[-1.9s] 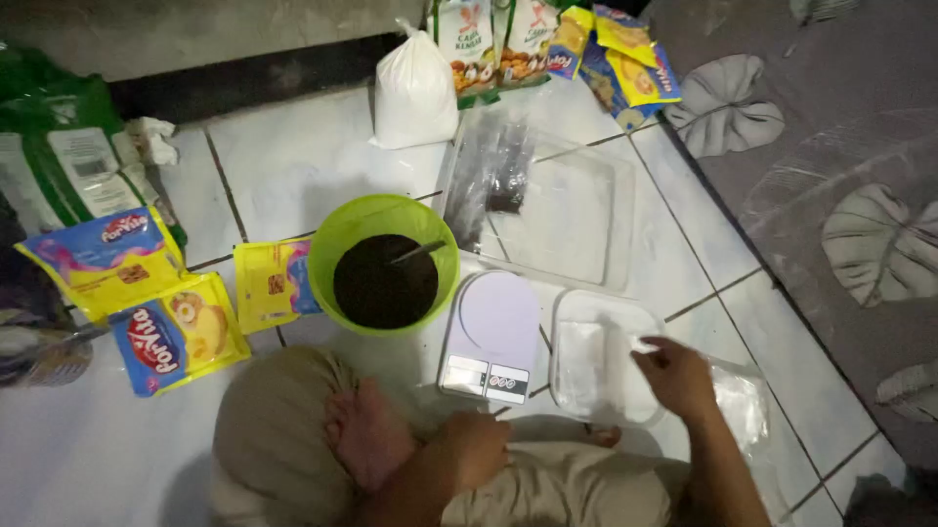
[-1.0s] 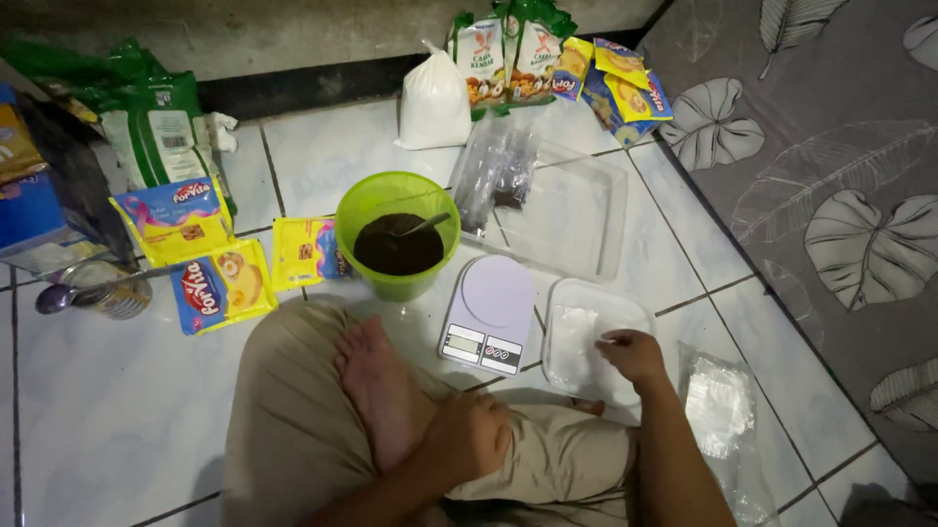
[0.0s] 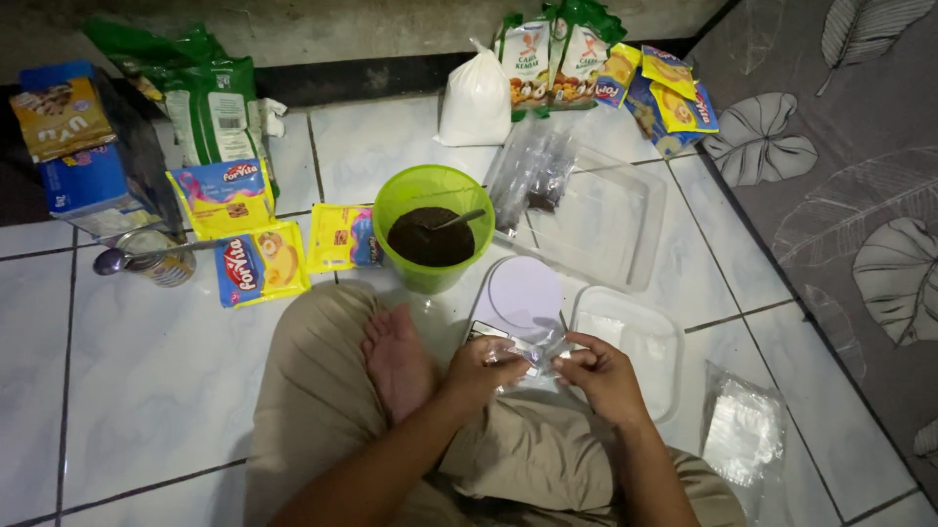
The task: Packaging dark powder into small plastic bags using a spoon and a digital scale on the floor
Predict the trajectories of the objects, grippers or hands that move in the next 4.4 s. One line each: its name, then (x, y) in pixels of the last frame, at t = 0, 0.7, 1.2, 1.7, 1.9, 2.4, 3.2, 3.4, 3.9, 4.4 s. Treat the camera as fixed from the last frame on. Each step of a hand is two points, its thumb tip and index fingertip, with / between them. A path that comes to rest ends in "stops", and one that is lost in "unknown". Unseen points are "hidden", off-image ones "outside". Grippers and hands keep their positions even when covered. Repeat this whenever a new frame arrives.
small clear plastic bag: (536, 366) (535, 362) (539, 360) (537, 358) (536, 360) (534, 366) (531, 313) (506, 272) (404, 207) (385, 204)
left hand: (532, 362)/(515, 345) (528, 356)/(509, 349) (530, 358)/(513, 350) (530, 357)/(514, 353) (530, 358)/(515, 353) (531, 363)/(514, 349) (531, 315)/(527, 312) (504, 272)/(510, 280) (397, 221)/(394, 216) (375, 212)/(371, 206)
right hand: (556, 365)/(565, 338) (555, 360)/(563, 351) (555, 360)/(565, 337) (560, 356)/(567, 340) (560, 355)/(568, 345) (554, 358)/(553, 342) (545, 325)/(527, 324) (525, 282)/(505, 287) (487, 188)/(474, 195) (451, 221)/(454, 230)

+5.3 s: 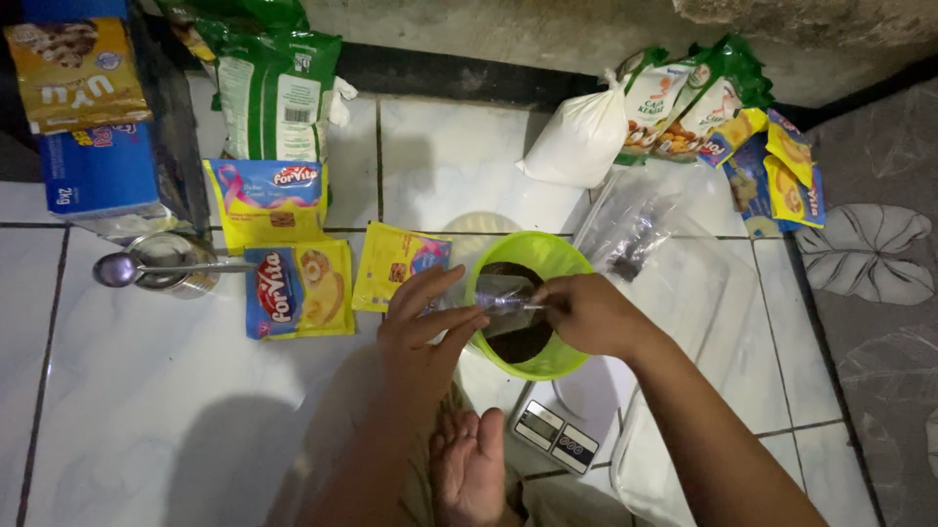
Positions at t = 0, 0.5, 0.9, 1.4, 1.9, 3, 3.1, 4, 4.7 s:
small clear plastic bag: (491, 299) (510, 302) (522, 303) (519, 299) (511, 298) (501, 296) (503, 297) (518, 300) (514, 290)
metal spoon: (528, 306) (601, 300) (598, 302) (578, 300) (611, 280) (539, 307) (547, 307) (568, 301) (557, 296)
left hand: (486, 311)/(482, 305) (505, 313)/(507, 312) (523, 309)/(524, 306) (529, 303)/(530, 301) (508, 305)/(505, 303) (492, 307)/(494, 302) (496, 308)/(497, 301) (514, 308)/(512, 303) (497, 302)/(497, 299)
right hand: (545, 310)/(530, 301) (639, 314)/(617, 300) (627, 306)/(610, 297) (620, 310)/(607, 312) (662, 298)/(632, 287) (550, 312)/(536, 302) (571, 311)/(553, 299) (594, 303)/(582, 303) (601, 310)/(579, 306)

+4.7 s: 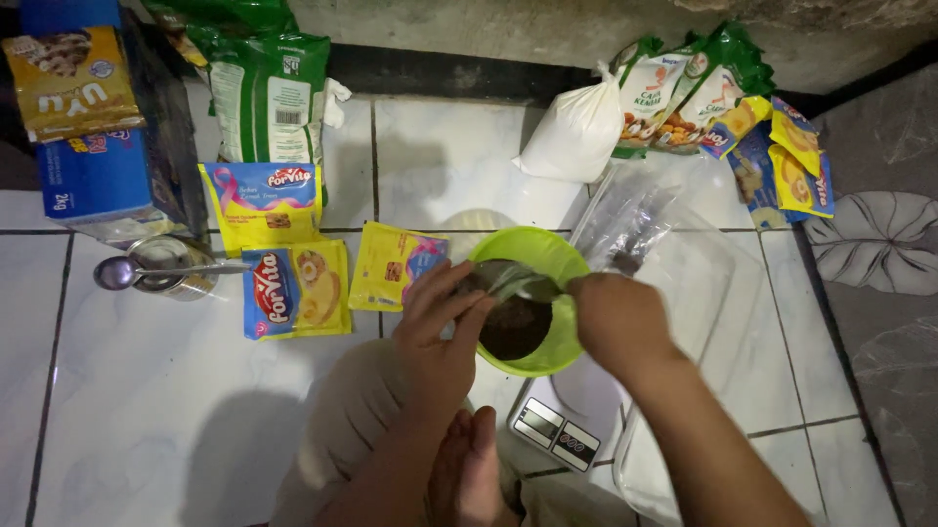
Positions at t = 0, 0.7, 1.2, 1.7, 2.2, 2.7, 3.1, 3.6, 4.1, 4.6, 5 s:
small clear plastic bag: (503, 283) (579, 360) (589, 376) (616, 407) (613, 394) (608, 386) (610, 386) (610, 383) (610, 388) (619, 445) (588, 401)
metal spoon: (554, 290) (525, 294) stops
left hand: (485, 294)/(485, 292) (594, 394)/(565, 332) (542, 388)/(526, 330) (579, 393)/(576, 376) (488, 369)/(485, 364) (483, 406)/(483, 400) (513, 485)/(508, 431) (518, 480)/(512, 425) (517, 480)/(511, 424) (615, 485)/(587, 385) (588, 418)/(587, 389)
right hand: (596, 303)/(574, 299) (631, 347)/(597, 326) (634, 355)/(587, 351) (685, 403)/(658, 383) (647, 395)/(634, 384) (655, 397)/(664, 391) (656, 400)/(663, 398) (648, 396)/(649, 392) (643, 400)/(649, 396) (670, 437)/(681, 412) (598, 387)/(585, 361)

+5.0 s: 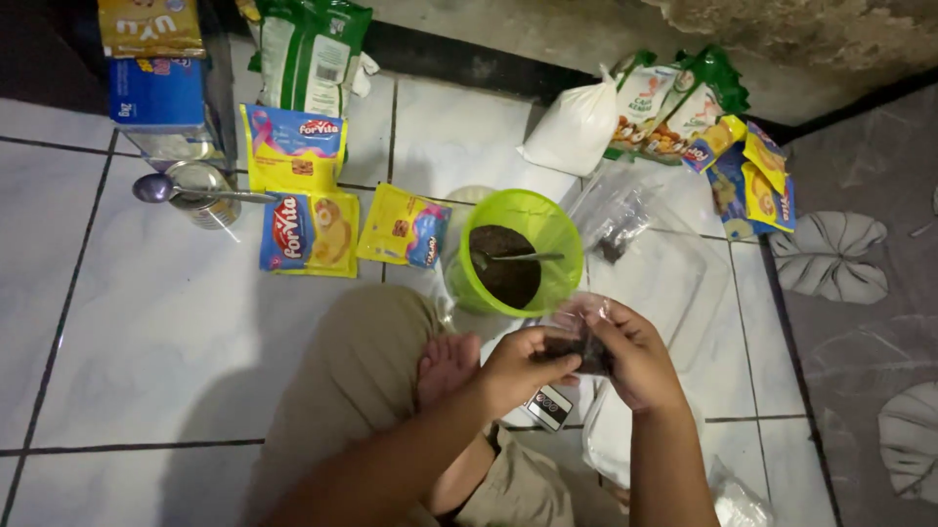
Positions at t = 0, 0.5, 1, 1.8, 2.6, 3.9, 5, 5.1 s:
small clear plastic bag: (577, 338) (561, 311) (560, 310) (559, 314) (575, 322) (573, 344) (582, 349) (583, 349)
left hand: (575, 358)/(576, 337) (562, 326)/(569, 326) (560, 327)/(572, 328) (558, 325)/(567, 327) (558, 345)/(558, 322) (518, 454)/(517, 453) outside/(549, 494) outside/(548, 494)
right hand: (589, 317)/(579, 298) (567, 275)/(550, 276) (558, 275)/(543, 277) (566, 279)/(553, 272) (625, 333)/(608, 313) (613, 360)/(624, 357) (633, 376)/(629, 367) (632, 377)/(629, 366)

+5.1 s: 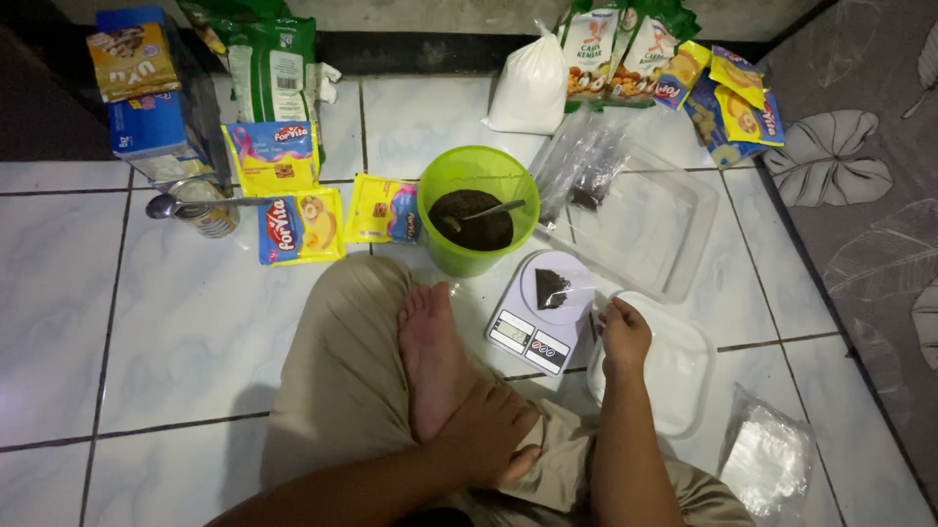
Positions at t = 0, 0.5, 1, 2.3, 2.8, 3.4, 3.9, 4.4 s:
small clear plastic bag: (563, 291) (561, 291) (577, 298) (511, 238) (512, 238) (511, 237) stops
left hand: (535, 455)/(528, 417) (536, 452)/(532, 410) (535, 336)/(515, 293) (516, 264)/(523, 263) stops
right hand: (612, 307)/(611, 300) (590, 304)/(591, 300) (590, 290)/(589, 291) (497, 199)/(488, 202) (502, 203)/(495, 198) stops

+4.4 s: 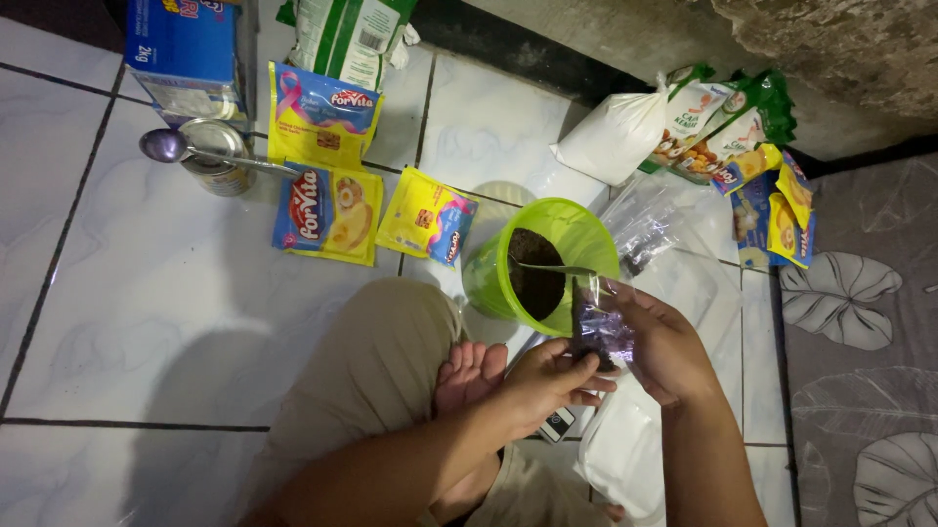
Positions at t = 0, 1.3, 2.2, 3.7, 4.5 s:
small clear plastic bag: (599, 322) (611, 369) (595, 352) (595, 350) (625, 357)
left hand: (597, 359)/(604, 353) (568, 478)/(558, 461) (540, 471)/(541, 465) (537, 466)/(538, 462) (609, 373)/(610, 359)
right hand: (617, 293)/(598, 287) (641, 367)/(630, 368) (638, 386)/(631, 383) (624, 373)/(628, 371) (661, 334)/(672, 298)

